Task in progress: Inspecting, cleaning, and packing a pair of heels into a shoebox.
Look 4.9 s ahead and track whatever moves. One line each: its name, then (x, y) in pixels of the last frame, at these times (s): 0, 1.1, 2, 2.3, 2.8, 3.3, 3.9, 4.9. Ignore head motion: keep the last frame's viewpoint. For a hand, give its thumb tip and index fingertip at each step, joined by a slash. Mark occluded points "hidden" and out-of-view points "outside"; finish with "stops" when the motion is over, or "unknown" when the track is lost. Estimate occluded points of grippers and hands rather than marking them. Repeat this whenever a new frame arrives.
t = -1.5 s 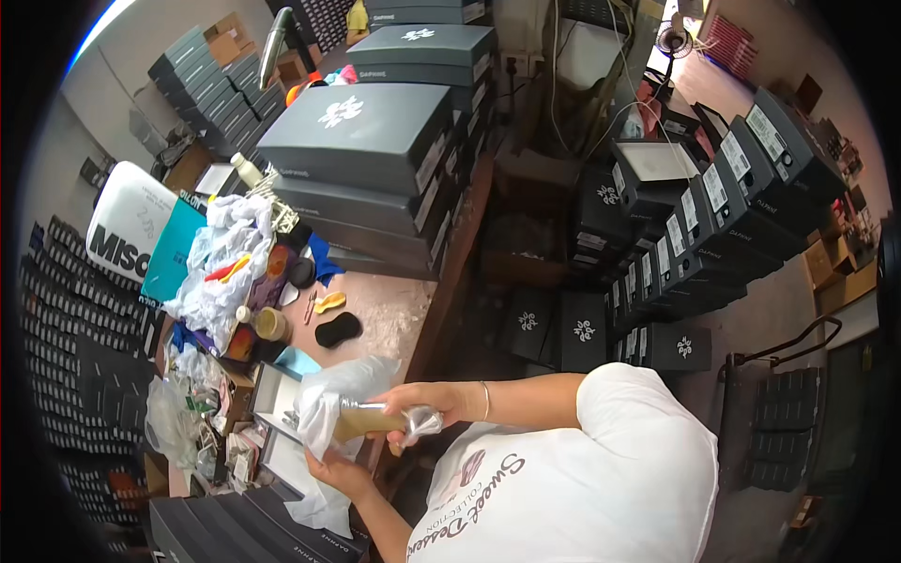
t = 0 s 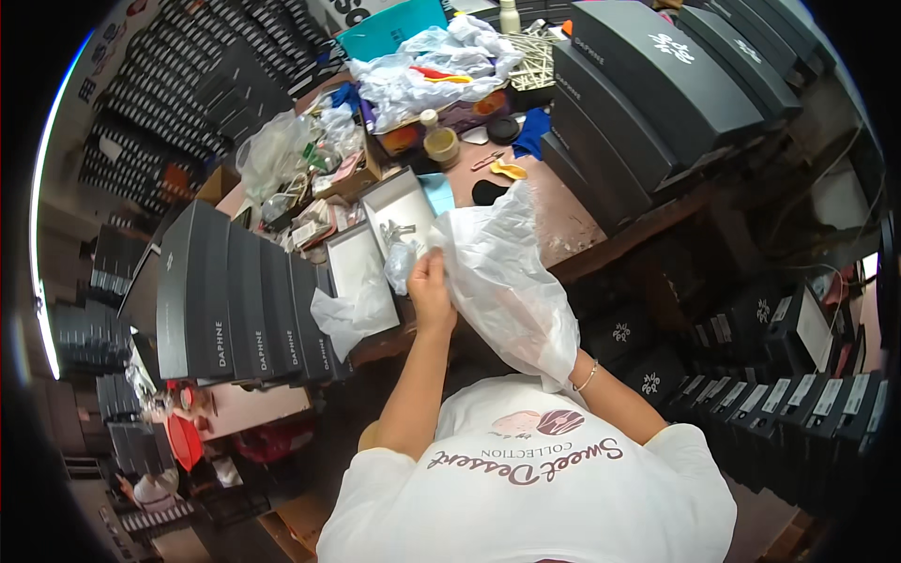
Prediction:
white shoe dust bag: (507, 281) (559, 279) (549, 241) (437, 199) (402, 245) stops
silver high-heeled shoe: (398, 253) (398, 253) (384, 233) (337, 233) (352, 294) (409, 235) (392, 254) hidden
white shoe dust bag: (352, 312) (352, 312) (352, 312) (352, 312) (352, 312) (371, 304) (362, 238) (438, 182)
left hand: (440, 256)/(435, 244) (538, 337)/(505, 289) (435, 275)/(411, 231) (360, 252)/(339, 216) (395, 353)/(409, 341) (374, 273)/(370, 274) (336, 245)/(334, 240) (458, 239)/(461, 227)
right hand: (520, 318)/(512, 289) (552, 308)/(543, 278) (533, 255)/(544, 239) (421, 219)/(426, 210) (425, 307)/(380, 274) (466, 274)/(456, 254) (421, 259)/(418, 270) (449, 197)/(440, 201)

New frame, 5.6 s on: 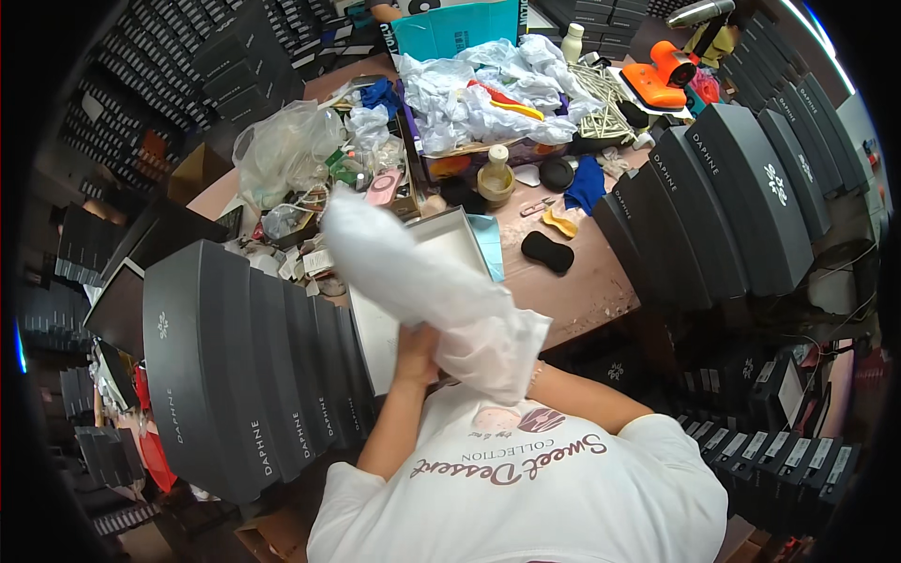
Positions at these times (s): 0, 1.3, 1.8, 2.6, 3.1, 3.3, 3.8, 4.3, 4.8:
gray shoebox base with white interior: (450, 251) (467, 307) (459, 319) (754, 201) (850, 150) (854, 130) hidden hidden hidden
gray shoebox lid with large white logo: (380, 335) (461, 290) (455, 310) (803, 131) hidden hidden hidden hidden hidden
gray Daphne shoebox base: (232, 373) (232, 373) (232, 373) hidden hidden hidden (228, 357) (478, 393) (514, 354)
gray Daphne shoebox lid: (172, 369) (172, 369) (172, 369) hidden hidden hidden (168, 340) (445, 315) (471, 295)
left hand: (436, 320)/(428, 293) (422, 369)/(432, 353) (437, 340)/(430, 339) (777, 256)/(759, 152) (652, 249)/(646, 195) (483, 317)/(428, 282) (178, 403)/(169, 388) (393, 354)/(410, 340) (441, 331)/(444, 325)
right hand: (443, 355)/(441, 327) (521, 308)/(519, 283) (480, 306)/(485, 302) (744, 271)/(787, 253) unknown

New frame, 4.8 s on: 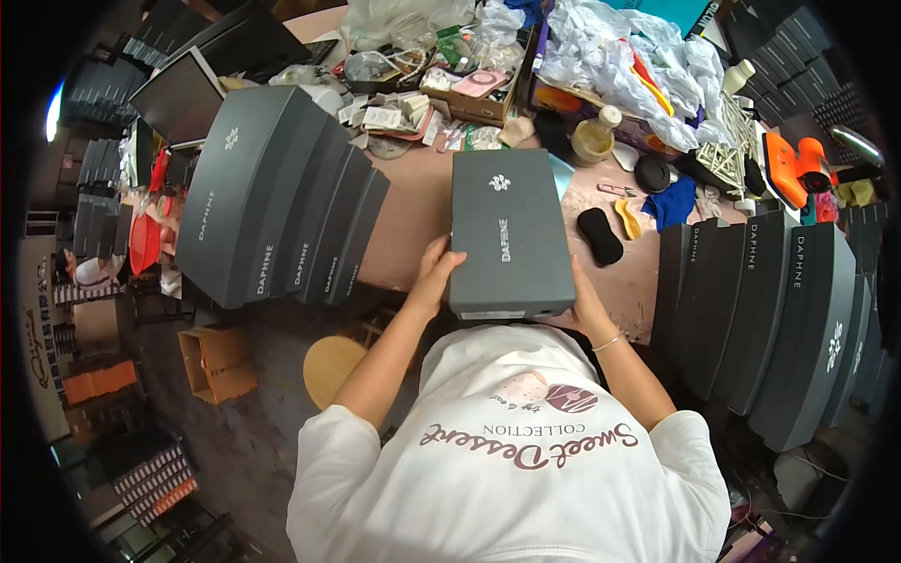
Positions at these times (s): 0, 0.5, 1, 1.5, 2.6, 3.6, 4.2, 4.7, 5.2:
gray Daphne shoebox base: (511, 310) (516, 225) stops
gray Daphne shoebox lid: (508, 228) (438, 209) (400, 212) stops
cream pointed high-heeled pump: hidden (529, 214) (538, 221) (457, 282) (462, 245) (459, 248) (467, 250) (445, 247) (473, 249)
white shoe toe insert: hidden hidden hidden hidden hidden (472, 236) (453, 231) (439, 227) (434, 230)
left hand: (459, 244)/(466, 240) (393, 217)/(382, 198) (493, 292)/(507, 271) (479, 195)/(506, 225) (425, 214)/(462, 215) (427, 216)/(470, 217) (440, 216)/(467, 221) (419, 224)/(458, 231) (455, 222)/(473, 220)
right hand: (571, 252)/(544, 261) (459, 288)/(458, 283) (551, 205)/(553, 203) (484, 253)/(476, 244) (470, 239)/(462, 224) (495, 255)/(487, 235) (460, 236)/(464, 231) (544, 190)/(542, 185) (468, 213)/(461, 178)

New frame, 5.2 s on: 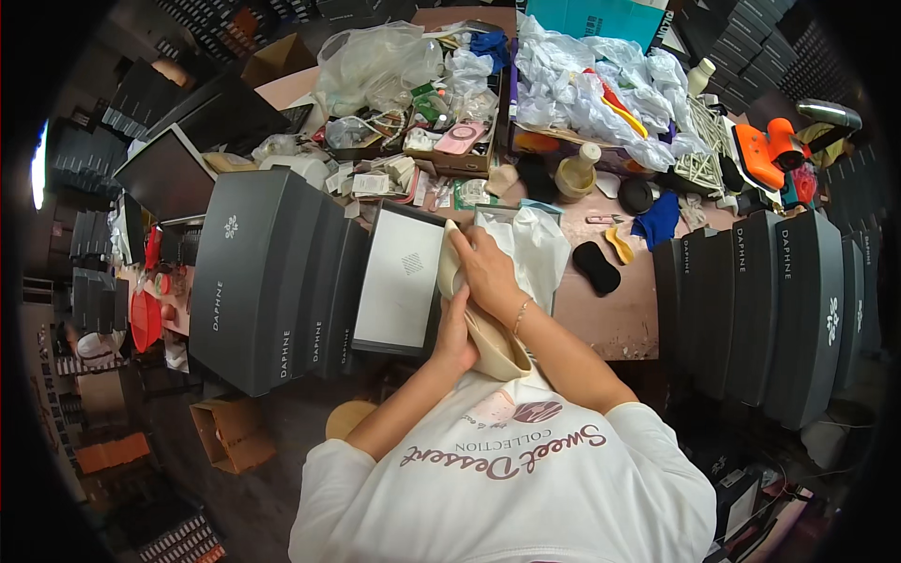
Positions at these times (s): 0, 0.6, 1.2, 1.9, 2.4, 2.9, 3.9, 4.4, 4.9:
cream pointed high-heeled pump: (479, 310) (448, 322) (474, 306) (407, 279) (438, 270) stops
white ribbed foam wrapping sheet: (501, 236) (501, 236) (501, 236) (501, 236) (501, 236) (502, 273) (427, 271) (429, 278) (422, 284)
white shoe dust bag: (542, 251) (542, 251) (542, 251) (542, 251) (542, 251) (544, 262) (653, 226) stops
white shoe dust bag: hidden hidden hidden hidden hidden hidden (499, 281) (580, 280) (649, 288)
crumpled white paper wad: hidden hidden (539, 269) (605, 389) hidden hidden hidden hidden hidden
white shoe toe insert: (437, 294) (431, 299) (465, 278) (405, 258) (422, 259) (443, 261) hidden hidden hidden
left hand: (456, 284)/(471, 277) (429, 306)/(457, 304) (458, 285)/(485, 287) (405, 259)/(409, 262) (478, 314)/(483, 281) (494, 334)/(503, 307) (384, 325)/(384, 312) (402, 332)/(396, 316) (377, 358)/(374, 319)
right hand: (467, 273)/(455, 240) (491, 238)/(489, 232) (544, 260)/(536, 257) (603, 392)/(607, 376) (662, 402)/(660, 402) (519, 305)/(516, 287) (429, 323)/(427, 294) (565, 319)/(577, 297) (519, 275)/(527, 251)

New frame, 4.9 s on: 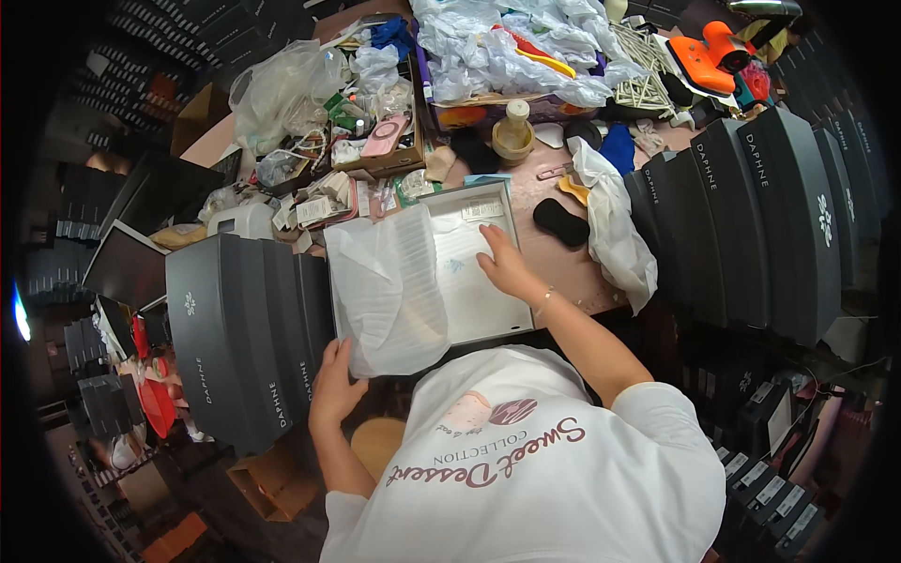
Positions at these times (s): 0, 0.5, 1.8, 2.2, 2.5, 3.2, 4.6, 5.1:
cream pointed high-heeled pump: hidden hidden hidden hidden hidden hidden (471, 278) (554, 268)
white ribbed foam wrapping sheet: (389, 291) (391, 278) (511, 243) (478, 260) (482, 254) (489, 249) (504, 216) (504, 216)
white shoe dust bag: (619, 236) (619, 236) (619, 236) (619, 236) (619, 236) (619, 236) (455, 298) (420, 273)
left hand: (367, 376)/(353, 340) (439, 318)/(434, 287) (463, 250)/(468, 242) (457, 281)/(440, 260) (452, 252)/(442, 245) (464, 270)/(460, 266) (380, 249)/(421, 234) (382, 260)/(385, 238)
right hand: (485, 253)/(486, 226) (481, 201)/(483, 198) (494, 263)/(495, 235) (483, 289)/(475, 249) (478, 281)/(479, 236) (526, 268)/(539, 227) (535, 267)/(534, 236) (598, 275)/(586, 262)

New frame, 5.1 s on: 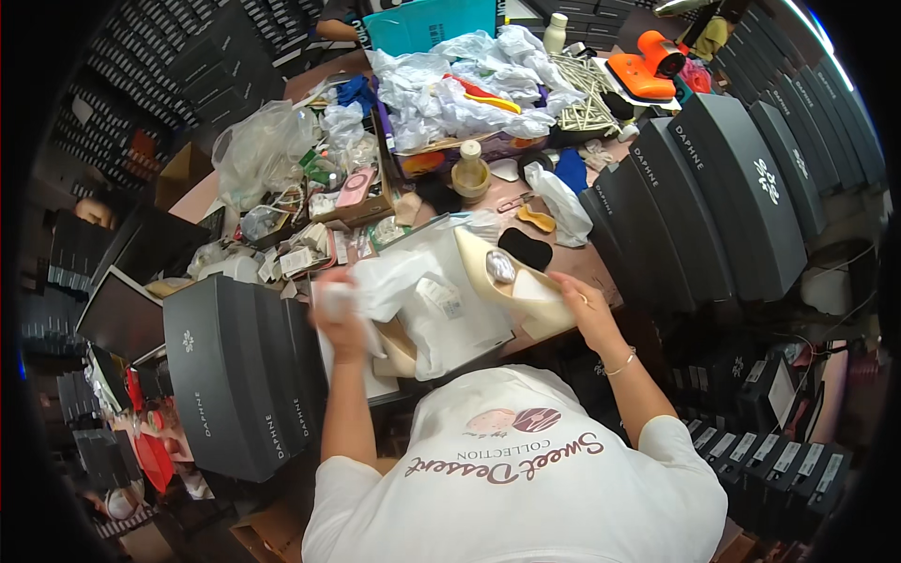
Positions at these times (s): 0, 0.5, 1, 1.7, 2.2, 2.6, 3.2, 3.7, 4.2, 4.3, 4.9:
cream pointed high-heeled pump: (394, 349) (394, 349) (394, 349) (394, 349) (394, 349) (394, 349) (394, 349) (394, 349) (382, 308) (380, 314) (401, 276)
cream pointed high-heeled pump: (518, 286) (451, 303) (426, 315) (437, 311) (444, 318) (417, 324) (429, 309) (443, 303) (426, 299) stops
white shoe dust bag: (387, 286) (425, 242) stops
crumpled white toe stuffing paper: (500, 265) (449, 286) hidden hidden hidden (446, 282) (427, 311) (434, 281) hidden hidden hidden
white shoe toe insert: hidden (469, 332) (442, 335) (439, 307) (417, 304) (403, 302) (416, 287) hidden hidden hidden hidden
left hand: (358, 296)/(359, 277) (439, 295)/(444, 286) (404, 308)/(422, 301) (413, 303)/(432, 296) (424, 304)/(432, 298) (395, 321)/(412, 314) (414, 308)/(426, 300) (434, 299)/(434, 288) (391, 338)/(361, 320) (383, 349)/(359, 329) (470, 135)/(483, 114)
right hand: (559, 284)/(547, 277) (462, 301)/(466, 280) (452, 314)/(437, 281) (448, 316)/(440, 304) (413, 280)/(390, 252) (450, 265)/(440, 247) (436, 319)/(432, 296) (434, 285)/(435, 243) (431, 281)/(429, 260) (447, 240)/(443, 226) (502, 118)/(486, 110)

